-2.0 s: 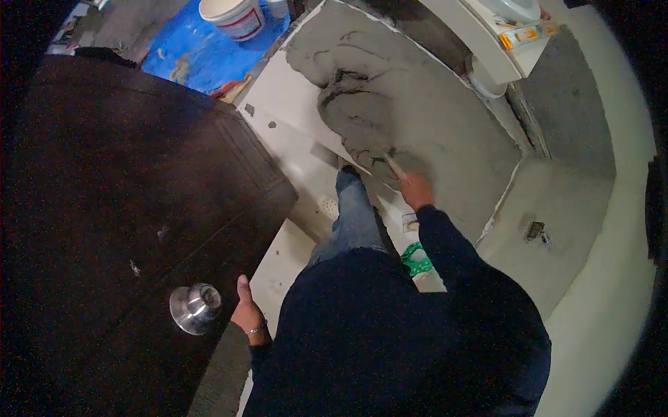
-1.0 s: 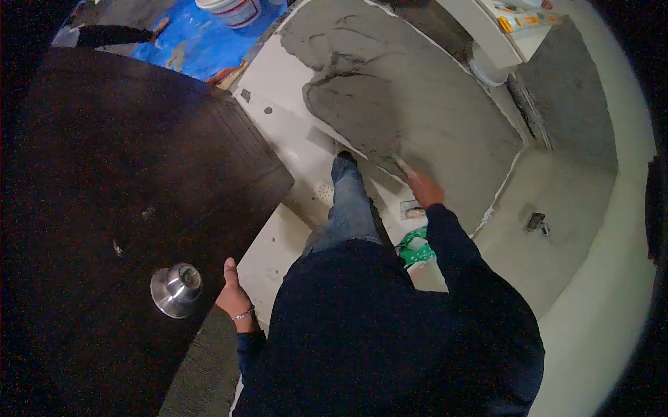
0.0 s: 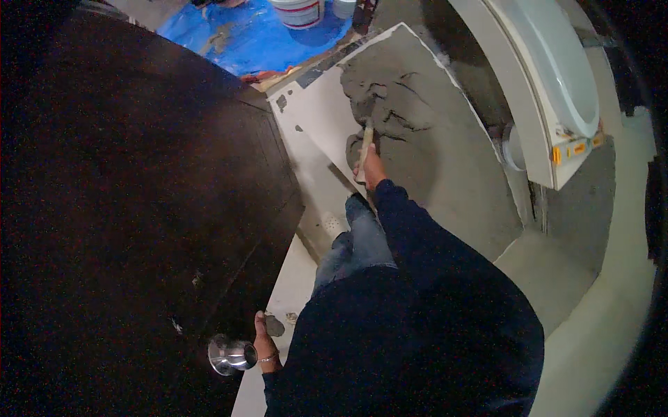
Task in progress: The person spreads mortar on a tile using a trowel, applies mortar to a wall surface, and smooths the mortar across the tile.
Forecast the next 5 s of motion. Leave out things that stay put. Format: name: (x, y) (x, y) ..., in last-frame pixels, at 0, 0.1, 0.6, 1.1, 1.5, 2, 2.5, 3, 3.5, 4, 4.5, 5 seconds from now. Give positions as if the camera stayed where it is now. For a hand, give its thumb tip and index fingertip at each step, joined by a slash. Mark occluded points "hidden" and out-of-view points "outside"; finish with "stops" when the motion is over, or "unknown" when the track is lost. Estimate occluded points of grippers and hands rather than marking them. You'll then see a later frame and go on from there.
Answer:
wooden-handled trowel: (368, 130) (354, 126) (360, 104) (353, 124) (351, 102) (361, 111) (380, 112) (360, 124) (383, 140) (367, 142) (348, 141) (351, 137)
left hand: (256, 318)/(261, 312) (262, 325)/(253, 319) (266, 324)/(260, 319) (263, 339)/(258, 322) (270, 323)/(266, 308) (270, 312)/(270, 311) (254, 309)/(253, 304) (262, 311)/(261, 305) (263, 325)/(260, 307) (274, 317)/(274, 316) (274, 327)/(278, 322) (277, 325)/(277, 321)
right hand: (373, 145)/(360, 153) (361, 139)/(351, 151) (375, 109)/(383, 112) (363, 130)/(365, 144) (366, 101)/(374, 114) (365, 111)/(375, 111) (389, 115)/(388, 129) (368, 133)/(360, 142) (402, 140)/(407, 137) (388, 156)/(395, 150) (360, 149)/(367, 143) (364, 141)/(371, 139)

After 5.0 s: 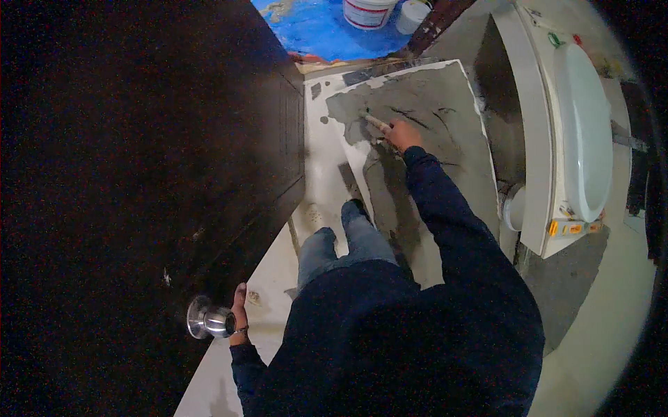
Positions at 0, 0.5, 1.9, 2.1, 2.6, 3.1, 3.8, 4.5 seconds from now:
wooden-handled trowel: (373, 121) (404, 101) (419, 90) (446, 88) (437, 74) (447, 79) (415, 84) (467, 112)
right hand: (385, 130)/(392, 131) (415, 113)/(420, 115) (424, 101)/(431, 102) (453, 97)/(457, 103) (441, 82)/(435, 89) (459, 88)/(464, 91) (422, 96)/(419, 101) (464, 129)/(470, 112)

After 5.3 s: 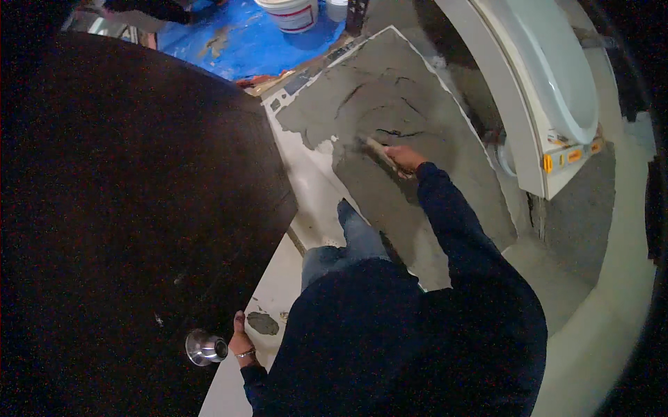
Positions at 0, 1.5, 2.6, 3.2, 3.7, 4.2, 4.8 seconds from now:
wooden-handled trowel: (374, 146) (360, 154) (313, 274) (188, 358) (202, 346) (204, 355) (207, 361)
left hand: (238, 316)/(240, 313) (242, 322)/(236, 312) (331, 358)/(328, 355) outside unknown
right hand: (387, 145)/(390, 155) (373, 166)/(369, 165) (344, 299)/(354, 290) (193, 356)/(196, 348) (205, 345)/(198, 344) (207, 355)/(201, 351) (212, 360)/(209, 354)

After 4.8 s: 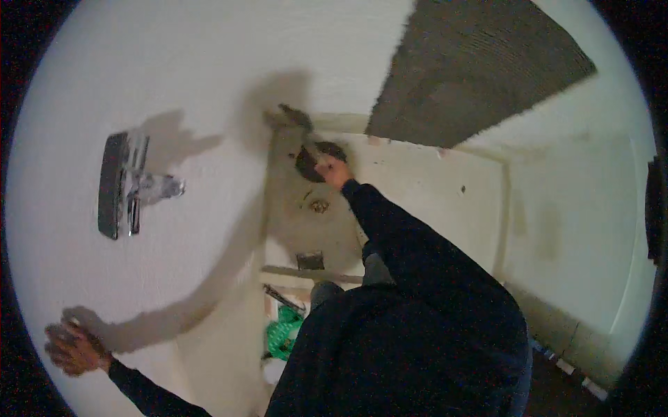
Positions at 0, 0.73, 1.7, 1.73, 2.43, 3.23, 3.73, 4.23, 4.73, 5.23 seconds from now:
wooden-handled trowel: (311, 146) (436, 325) outside (414, 413) (426, 405) (419, 403) (413, 398) outside (444, 393) (423, 406)
left hand: (62, 318)/(48, 324) (66, 326)/(50, 325) (372, 323)/(373, 313) (380, 325)/(384, 315) (489, 380)/(484, 374) (483, 368)/(489, 361) (482, 368)/(486, 359) (484, 372)/(487, 361) (484, 383)/(489, 371) (481, 385)/(491, 381)
right hand: (316, 170)/(322, 158) (425, 341)/(422, 337) (406, 410)/(406, 409) (408, 409)/(409, 408) (424, 404)/(424, 401) (412, 409)/(407, 409) (412, 397)/(409, 394) outside/(410, 413) (440, 399)/(433, 396) (417, 413)/(416, 411)

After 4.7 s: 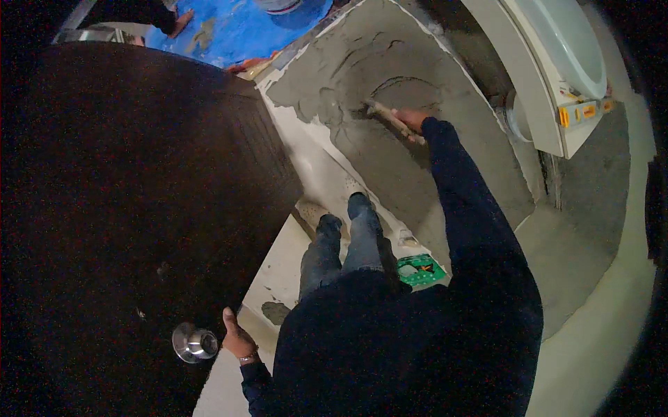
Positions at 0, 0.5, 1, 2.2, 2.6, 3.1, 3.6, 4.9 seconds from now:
wooden-handled trowel: (381, 109) (424, 137) (372, 68) (446, 167) (391, 174) (424, 224) (407, 197) (334, 122)
left hand: (231, 315)/(224, 308) (237, 317)/(223, 302) (239, 318)/(227, 304) (233, 315)/(221, 298) (227, 305)/(216, 298) (220, 312)/(226, 312) (224, 300)/(215, 296) (240, 323)/(235, 314)
right hand: (395, 111)/(398, 125) (442, 146)/(443, 138) (386, 68)/(386, 63) (462, 169)/(470, 165) (390, 193)/(392, 188) (422, 235)/(424, 229) (409, 200)/(394, 197) (342, 126)/(339, 137)

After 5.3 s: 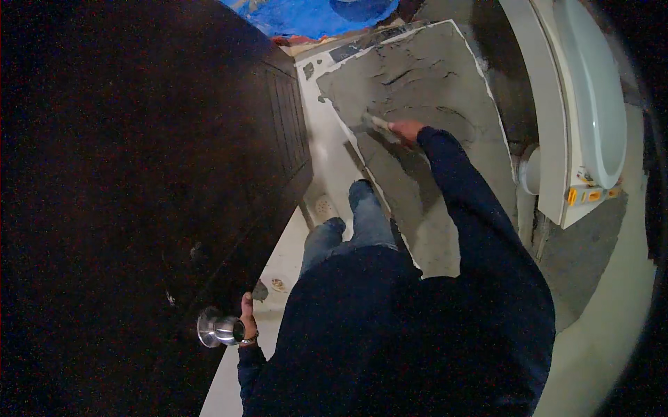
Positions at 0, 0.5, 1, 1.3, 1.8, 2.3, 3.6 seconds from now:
wooden-handled trowel: (378, 122) (421, 168) (365, 129) (351, 98) (358, 93) (366, 107) (357, 100)
left hand: (246, 307)/(240, 294) (251, 303)/(246, 297) (251, 294)/(253, 292) stops
right hand: (388, 127)/(393, 130) (435, 178)/(437, 173) (393, 134)/(385, 127) (362, 119)/(363, 109) (371, 102)/(374, 98) (389, 110)/(391, 103) (369, 111)/(374, 107)

